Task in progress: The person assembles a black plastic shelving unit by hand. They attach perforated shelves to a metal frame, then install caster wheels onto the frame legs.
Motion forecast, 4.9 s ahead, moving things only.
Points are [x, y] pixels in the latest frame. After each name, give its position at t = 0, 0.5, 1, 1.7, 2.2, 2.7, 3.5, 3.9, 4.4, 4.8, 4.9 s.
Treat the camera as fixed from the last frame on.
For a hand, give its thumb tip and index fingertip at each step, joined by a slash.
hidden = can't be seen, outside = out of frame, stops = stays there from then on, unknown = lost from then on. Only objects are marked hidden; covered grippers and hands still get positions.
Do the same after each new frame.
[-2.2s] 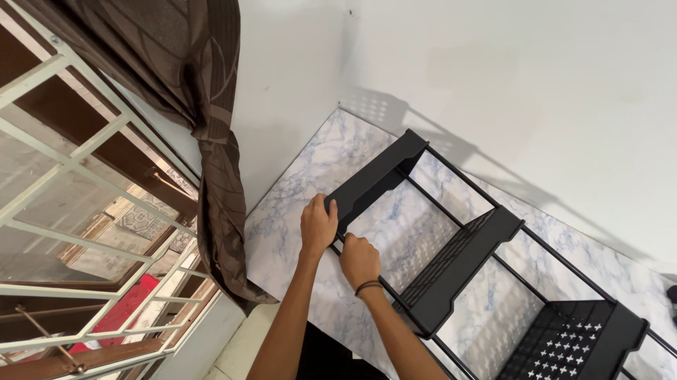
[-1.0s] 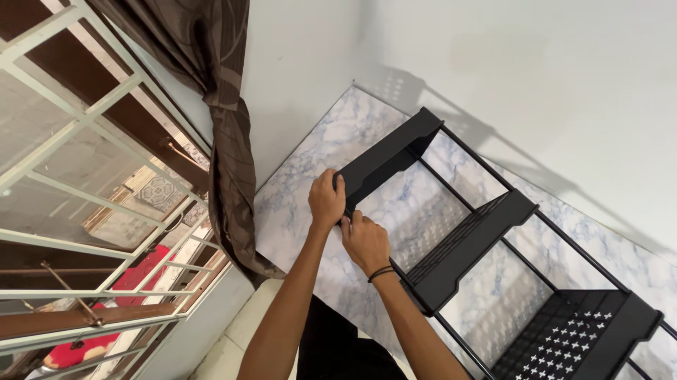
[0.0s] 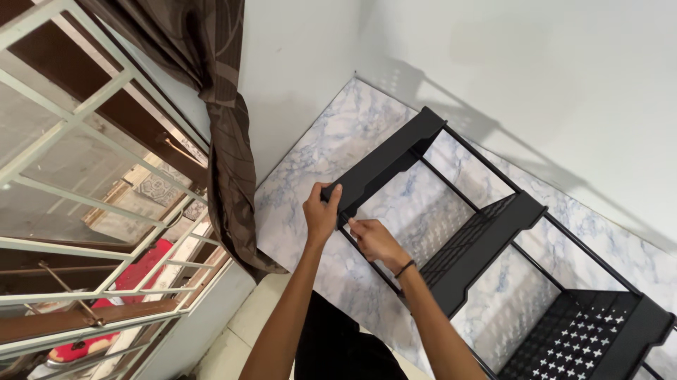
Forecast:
black four-tier shelving unit: [531, 296] [530, 291] [526, 284] [516, 273] [513, 282] [518, 278] [522, 295] [515, 291] [501, 302] [500, 300] [496, 289]
left hand: [339, 186]/[332, 189] [334, 185]/[333, 186] [338, 174]/[339, 176] [337, 174]/[338, 177] [336, 171]/[335, 178] [335, 170]/[337, 175] [331, 169]/[329, 173] [330, 171]/[320, 178] [323, 187]/[314, 192] [306, 212]/[306, 210] [299, 217]/[298, 214]
right hand: [349, 219]/[358, 240] [348, 217]/[357, 235] [352, 214]/[356, 212] [354, 208]/[352, 221] [345, 211]/[351, 206] [349, 199]/[345, 215] [342, 212]/[348, 202] [345, 211]/[349, 203] [414, 303]/[416, 295] [427, 318]/[435, 327] [424, 317]/[432, 325]

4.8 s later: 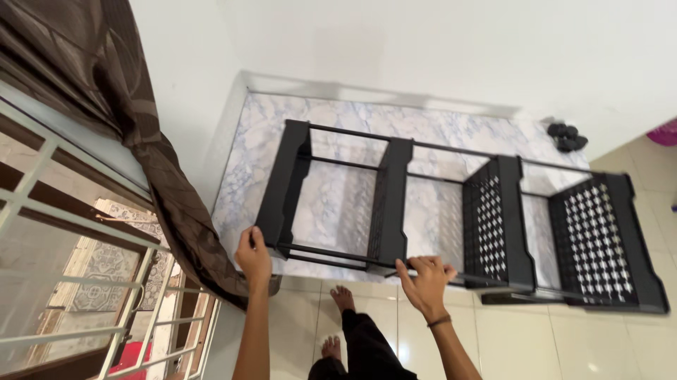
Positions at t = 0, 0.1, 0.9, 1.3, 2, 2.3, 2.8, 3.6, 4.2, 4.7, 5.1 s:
black four-tier shelving unit: [442, 216] [435, 208] [389, 199] [368, 196] [354, 195] [360, 203] [337, 223] [353, 223] [346, 185] [335, 179] [329, 185]
black caster wheel: [565, 145] [565, 145] [565, 145] [565, 145] [565, 145] [565, 145] [565, 145] [565, 145] [565, 145] [565, 145] [555, 157]
left hand: [255, 226]/[254, 225] [251, 233]/[249, 232] [234, 331]/[232, 330] outside [271, 376]/outside outside outside [523, 373]/outside [557, 228]/[538, 220] [547, 172]/[520, 155] [547, 160]/[521, 145]
right hand: [397, 261]/[407, 265] [394, 261]/[405, 265] [386, 299]/[396, 280] [405, 307]/[405, 280] [420, 309]/[435, 269] [406, 316]/[432, 272] [416, 304]/[423, 262] [514, 272]/[504, 260] [574, 259]/[569, 252] [556, 182]/[565, 162] [555, 157]/[566, 146]

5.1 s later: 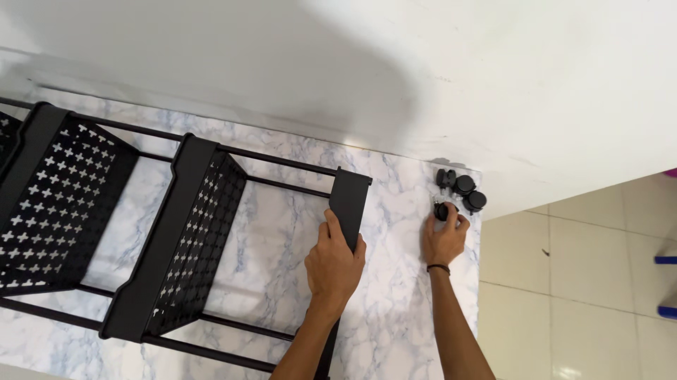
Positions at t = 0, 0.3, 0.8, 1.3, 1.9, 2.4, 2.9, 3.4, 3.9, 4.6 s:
black four-tier shelving unit: [116, 220] [114, 223] [113, 237] [145, 216] stops
black caster wheel: [442, 211] [442, 218] [441, 216] [449, 218] [416, 217] [415, 219] [407, 215] [407, 225] stops
left hand: [359, 237]/[326, 210] [368, 247]/[332, 216] [378, 185]/[375, 178] [411, 168]/[410, 167] [413, 173]/[418, 172] [418, 171]/[418, 171] [418, 163]/[417, 168] [419, 163]/[419, 168] [417, 166]/[417, 170] [415, 167]/[416, 171]
right hand: [431, 214]/[446, 202] [432, 218]/[446, 208] [431, 221]/[448, 209] [438, 218]/[457, 212] [430, 207]/[421, 201] [410, 219]/[419, 204] [407, 221]/[415, 199] [415, 223]/[434, 207] [413, 225]/[412, 209] [406, 223]/[409, 206]

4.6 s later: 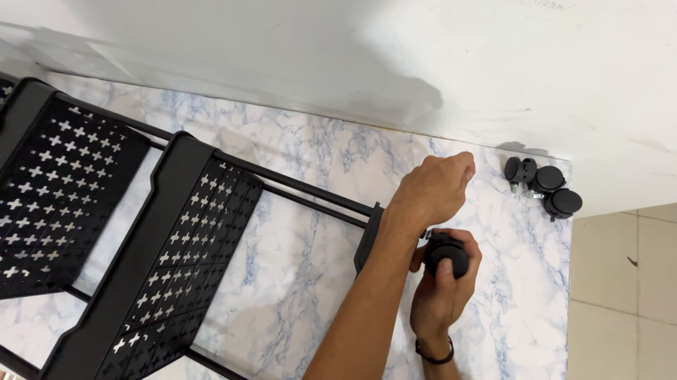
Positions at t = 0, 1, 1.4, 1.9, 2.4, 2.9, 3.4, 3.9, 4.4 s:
black caster wheel: [445, 255] [450, 246] [450, 246] [450, 246] [447, 243] [447, 245] [447, 236] [444, 239] [441, 242]
left hand: [465, 171]/[466, 176] [460, 174]/[474, 166] [457, 177]/[475, 167] [455, 172]/[468, 162] [459, 173]/[464, 172] [450, 177]/[458, 164] [446, 183]/[444, 169] [440, 174]/[446, 162] [449, 148]/[451, 139]
right hand: [449, 257]/[453, 229] [599, 272]/[593, 218] [594, 271]/[608, 226] [548, 242]/[544, 220] [484, 239]/[500, 257] [529, 212]/[525, 196] [509, 192]/[491, 178] [512, 214]/[489, 207] [447, 215]/[443, 212]

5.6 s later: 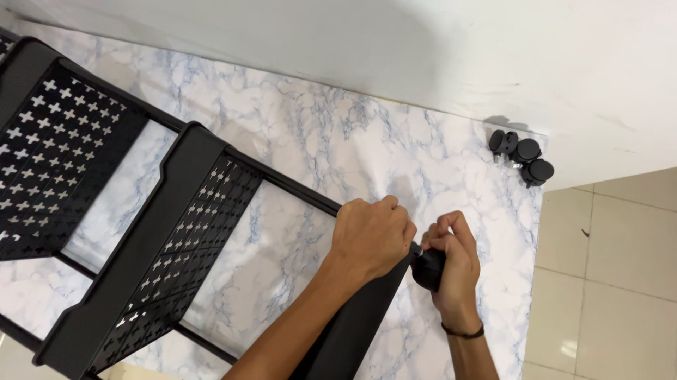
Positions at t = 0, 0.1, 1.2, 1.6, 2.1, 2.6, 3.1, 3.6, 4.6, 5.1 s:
black four-tier shelving unit: [116, 209] [118, 206] [117, 207] [116, 199] [109, 208] [111, 196] [107, 190] [123, 202] [125, 197] [129, 187]
black caster wheel: [428, 269] [428, 264] [419, 255] [433, 203] [439, 198] [445, 151] [438, 145] [446, 145] [455, 150] [455, 150]
black caster wheel: [538, 172] [538, 172] [538, 172] [538, 172] [538, 172] [542, 176] [526, 199] [521, 196] [487, 206] [488, 208]
left hand: [410, 221]/[394, 232] [410, 221]/[394, 232] [408, 214]/[392, 223] [414, 167]/[398, 176] [413, 162]/[389, 173] [412, 120]/[388, 135] [405, 113]/[385, 125] [412, 112]/[394, 121] [410, 113]/[392, 127] [416, 117]/[395, 131]
right hand: [438, 242]/[443, 237] [442, 244]/[444, 237] [425, 219]/[418, 216] [453, 173]/[450, 167] [522, 194]/[565, 197] [523, 190]/[533, 195] [542, 206]/[541, 208] [529, 204]/[537, 198] [484, 209]/[495, 194] [485, 212]/[495, 197]

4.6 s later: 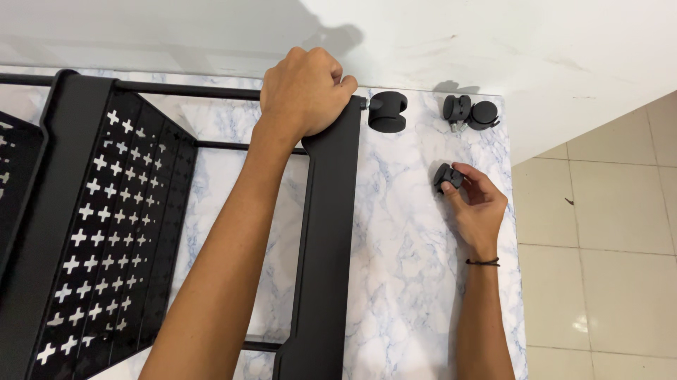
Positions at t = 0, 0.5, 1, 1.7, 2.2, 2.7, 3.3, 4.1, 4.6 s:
black four-tier shelving unit: [26, 222] [35, 206] [44, 203] [50, 196] [54, 194] [50, 195] [48, 197] [46, 197] [39, 201]
black caster wheel: [447, 178] [451, 181] [452, 178] [452, 179] [445, 183] [431, 183] [426, 184] [425, 186] [414, 197]
left hand: [344, 83]/[327, 102] [350, 87]/[329, 105] stops
right hand: [446, 184]/[456, 167] [449, 188]/[457, 170] [448, 187]/[456, 173] [437, 188]/[463, 168] [431, 193]/[451, 177] [416, 196]/[430, 171] [412, 196]/[432, 175] [419, 196]/[424, 174] [405, 213]/[414, 185]

